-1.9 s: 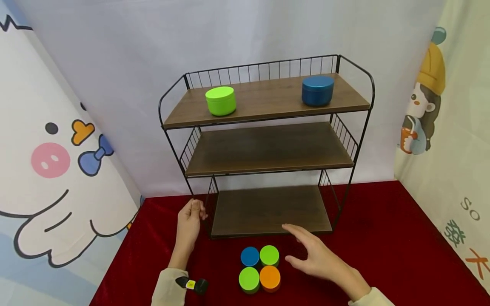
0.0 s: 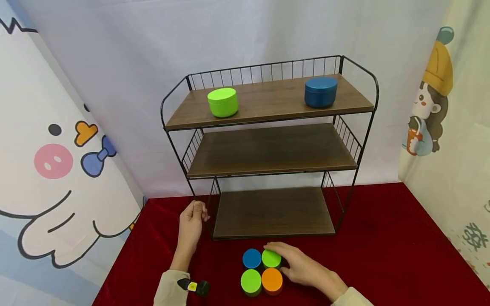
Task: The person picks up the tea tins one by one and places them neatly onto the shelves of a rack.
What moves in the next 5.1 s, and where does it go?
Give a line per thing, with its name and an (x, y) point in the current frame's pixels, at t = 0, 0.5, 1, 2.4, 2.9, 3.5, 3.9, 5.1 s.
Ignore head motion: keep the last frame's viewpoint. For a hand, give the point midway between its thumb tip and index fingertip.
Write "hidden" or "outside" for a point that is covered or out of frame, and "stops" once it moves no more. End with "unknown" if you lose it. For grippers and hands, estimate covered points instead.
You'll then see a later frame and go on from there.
lime green round tea tin: (271, 259) (273, 259) (278, 255) (293, 203) (304, 181) (312, 165) (316, 158) (316, 153)
right hand: (268, 251) (268, 252) (273, 248) (287, 201) (297, 181) (306, 165) (309, 159) (310, 153)

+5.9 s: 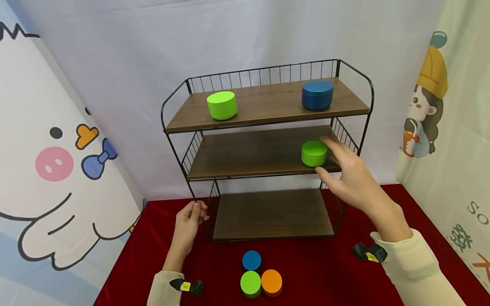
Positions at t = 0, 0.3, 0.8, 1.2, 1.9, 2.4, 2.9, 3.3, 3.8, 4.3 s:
right hand: (312, 154) (315, 156) (320, 172) (313, 188) (293, 216) (283, 238) (274, 253) (275, 258) (274, 264) (268, 271)

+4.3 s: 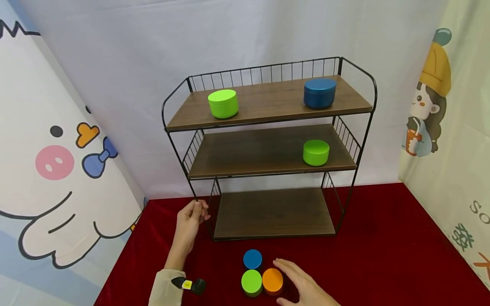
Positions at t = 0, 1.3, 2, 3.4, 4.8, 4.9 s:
orange round tea tin: (273, 281) (273, 281) (272, 281) (274, 262) (260, 221) (258, 218)
right hand: (269, 270) (263, 276) (266, 273) (268, 255) (255, 219) (253, 215)

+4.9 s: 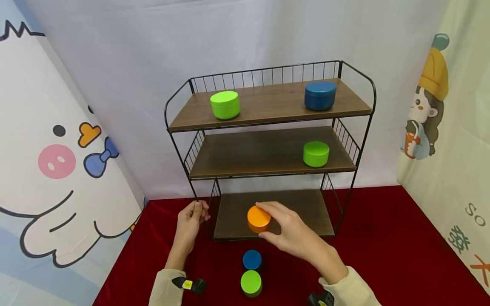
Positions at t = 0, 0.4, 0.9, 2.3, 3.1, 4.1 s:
orange round tea tin: (259, 218) (252, 204) (242, 186) (226, 163) stops
right hand: (253, 216) (247, 202) (237, 186) (223, 163) (221, 160) (233, 163)

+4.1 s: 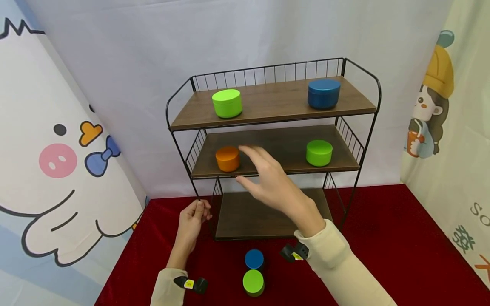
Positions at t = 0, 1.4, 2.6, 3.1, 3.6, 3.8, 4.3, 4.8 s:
right hand: (235, 162) (260, 235) unknown

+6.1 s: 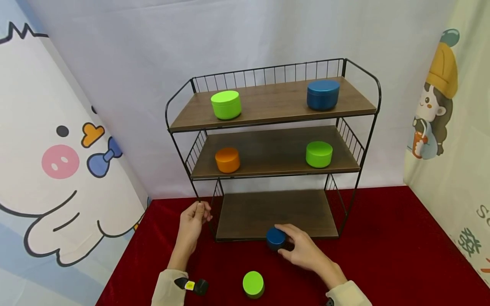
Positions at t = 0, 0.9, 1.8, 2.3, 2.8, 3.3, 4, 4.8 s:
small blue round tea tin: (276, 239) (292, 230) (306, 224) (310, 223) stops
right hand: (271, 233) (287, 225) (300, 220) (304, 219) (305, 218) (305, 218) (299, 218) (284, 237)

